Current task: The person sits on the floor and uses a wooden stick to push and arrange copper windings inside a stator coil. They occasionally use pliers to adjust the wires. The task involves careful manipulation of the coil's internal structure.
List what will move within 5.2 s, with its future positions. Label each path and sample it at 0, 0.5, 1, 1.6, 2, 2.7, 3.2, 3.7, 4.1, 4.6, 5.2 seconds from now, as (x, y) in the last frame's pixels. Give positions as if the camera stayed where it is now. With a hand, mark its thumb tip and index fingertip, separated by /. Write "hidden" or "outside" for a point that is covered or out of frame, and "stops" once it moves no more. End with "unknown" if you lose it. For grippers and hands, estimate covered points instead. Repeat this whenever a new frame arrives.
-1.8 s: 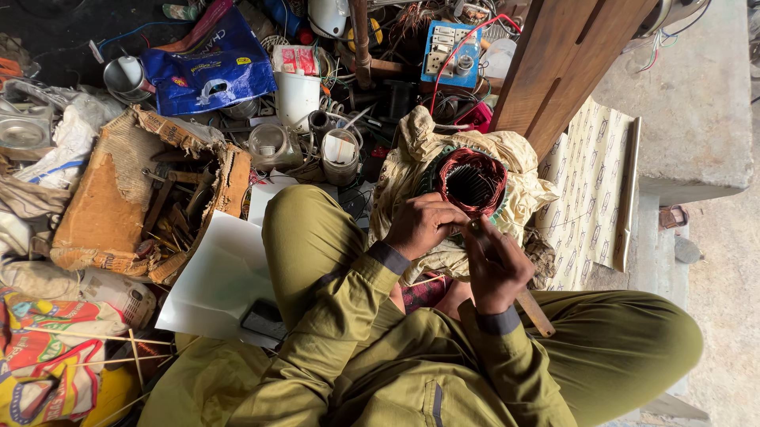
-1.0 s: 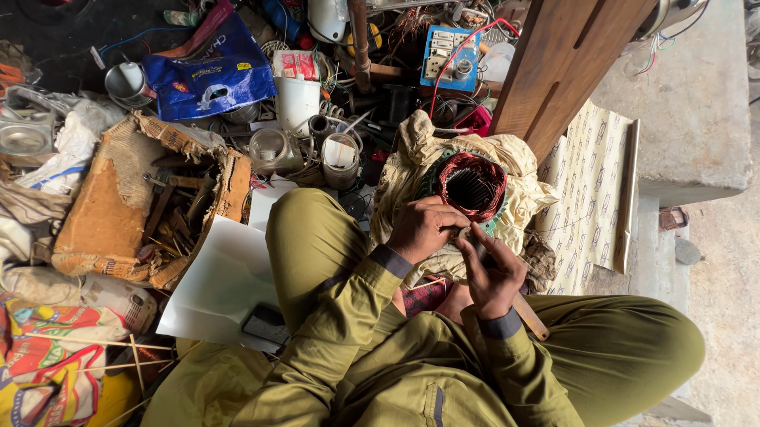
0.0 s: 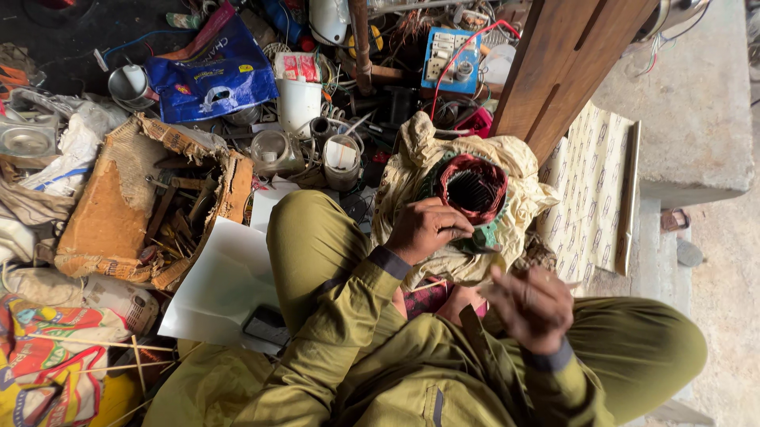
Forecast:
flat brown stick-like blade: (534, 287) (562, 235) (572, 256) (565, 264) (559, 264) (525, 306) (515, 309) (525, 287) (516, 303) (569, 251) (565, 244)
left hand: (470, 235)/(468, 230) (459, 229)/(469, 228) (459, 232)/(471, 231) (461, 234)/(469, 228) (454, 236)/(464, 226) (464, 232)/(469, 227) (467, 235)/(470, 231) (464, 232)/(470, 230) (465, 233)/(468, 230) (452, 232)/(465, 228) (455, 234)/(463, 231)
right hand: (481, 289)/(496, 268) (472, 257)/(466, 240) (483, 285)/(480, 273) (471, 250)/(477, 220) (471, 247)/(476, 221) (461, 260)/(478, 231) (481, 277)/(495, 259) (466, 239)/(494, 213) (488, 275)/(508, 258) (475, 260)/(471, 236) (475, 258)/(467, 237)

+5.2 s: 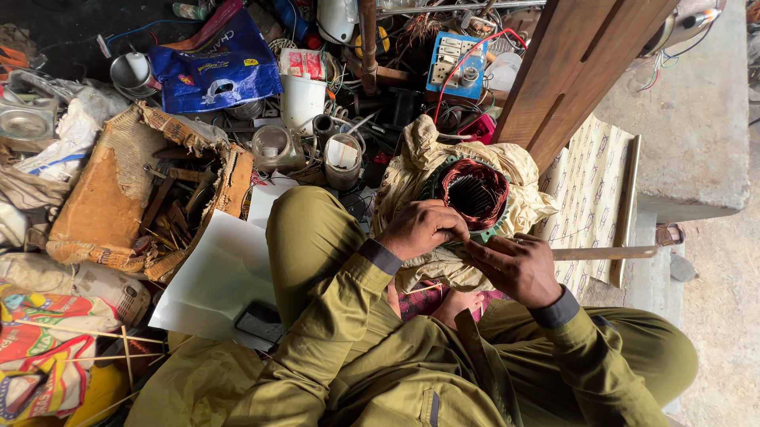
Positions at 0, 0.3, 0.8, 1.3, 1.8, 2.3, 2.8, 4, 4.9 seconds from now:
flat brown stick-like blade: (562, 254) (566, 274) (511, 298) (503, 297) (473, 268) (504, 297) (528, 290) (551, 259) (545, 275)
right hand: (472, 263)/(465, 242) (473, 282)/(475, 264) (461, 254)/(487, 234) (487, 272)/(509, 266) (459, 250)/(477, 247) (492, 277)/(507, 267) (462, 245)/(484, 231) (461, 267)/(466, 250) (465, 261)/(469, 254)

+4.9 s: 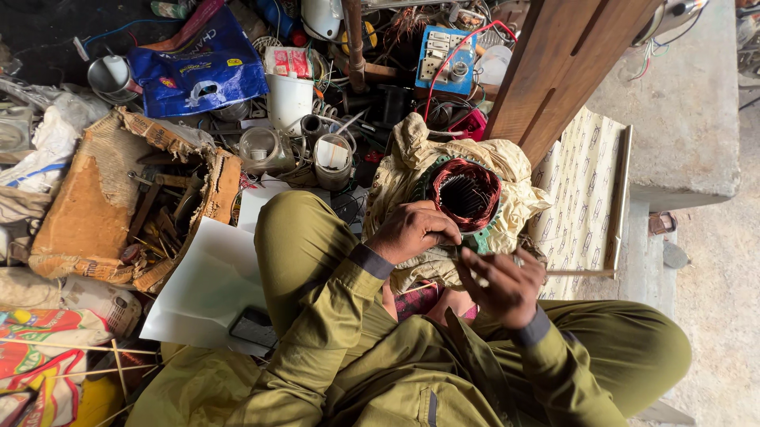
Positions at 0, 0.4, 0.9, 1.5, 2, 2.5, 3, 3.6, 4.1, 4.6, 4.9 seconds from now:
flat brown stick-like blade: (540, 272) (522, 306) (492, 297) (563, 291) (537, 270) (536, 263) (521, 289) (578, 294) (499, 259) (598, 288) (581, 238)
left hand: (448, 242)/(453, 239) (457, 239)/(459, 234) (456, 242)/(456, 235) (480, 236)/(489, 233) (482, 232)/(493, 211) (485, 235)/(488, 225) (466, 230)/(478, 223) (494, 233)/(483, 227) (471, 225)/(480, 221) (492, 237)/(486, 229) (482, 231)/(483, 226)
right hand: (460, 259)/(464, 253) (455, 273)/(467, 248) (452, 266)/(465, 247) (496, 244)/(515, 221) (486, 229)/(499, 211) (512, 250)/(530, 235) (472, 245)/(485, 222) (544, 271)/(564, 249) (478, 239)/(491, 223) (534, 258)/(554, 228) (491, 233)/(494, 214)

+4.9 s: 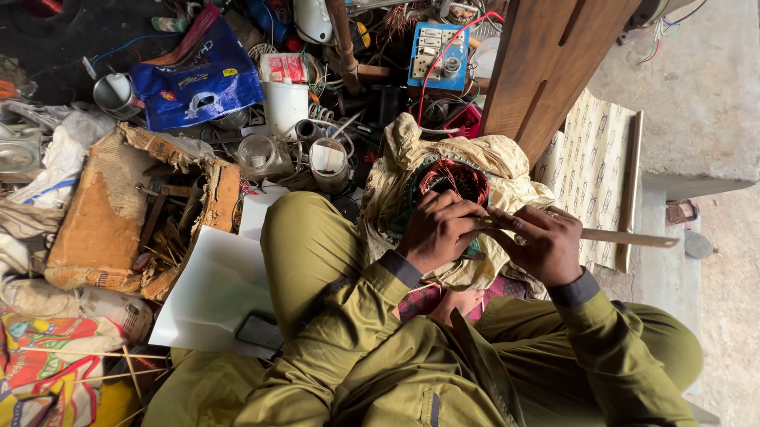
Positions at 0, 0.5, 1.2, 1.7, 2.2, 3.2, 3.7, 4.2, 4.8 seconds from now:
flat brown stick-like blade: (582, 234) (600, 272) (574, 286) (544, 279) (593, 279) (549, 282) (497, 261) (578, 266) (564, 259)
right hand: (490, 231)/(490, 211) (516, 285)/(530, 257) (533, 279)/(542, 257) (482, 248)/(487, 224) (546, 256)/(562, 230) (526, 269)/(542, 245) (485, 240)/(492, 222) (547, 254)/(587, 228) (491, 235)/(496, 210)

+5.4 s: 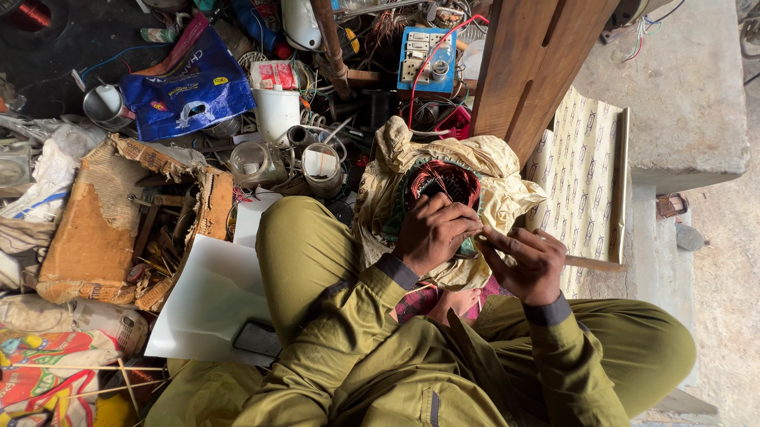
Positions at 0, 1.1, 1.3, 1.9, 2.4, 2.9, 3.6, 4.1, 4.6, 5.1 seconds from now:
flat brown stick-like blade: (553, 256) (570, 274) (577, 260) (563, 230) (573, 243) (537, 249) (511, 245) (584, 253) (551, 233) (586, 246)
left hand: (477, 232)/(474, 228) (480, 233)/(475, 230) (479, 234)/(474, 230) (467, 233)/(464, 232) (467, 234)/(473, 229) (467, 232)/(470, 227) (468, 223)/(473, 187) (473, 223)/(469, 204) stops
right hand: (483, 245)/(487, 228) (525, 267)/(532, 243) (503, 251)/(516, 218) (476, 236)/(475, 216) (501, 266)/(518, 210) (487, 248)/(493, 228) (480, 239)/(477, 217) (555, 251)/(558, 226) (475, 233)/(477, 215) (498, 270)/(494, 252)

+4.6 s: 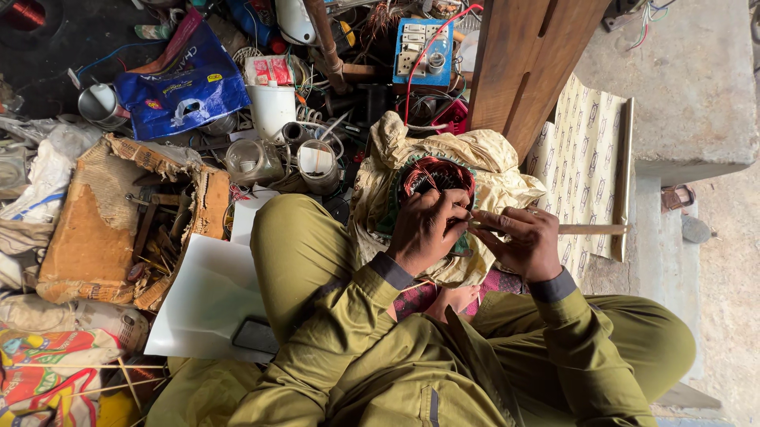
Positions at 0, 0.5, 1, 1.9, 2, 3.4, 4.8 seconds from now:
flat brown stick-like blade: (550, 229) (586, 241) (549, 221) (550, 227) (553, 233) (510, 236) (495, 255)
right hand: (473, 229)/(475, 210) (497, 266)/(492, 248) (475, 248)/(476, 228) (477, 238)/(480, 223) (488, 249)/(492, 232) (470, 225)/(483, 199) (478, 243)/(484, 226)

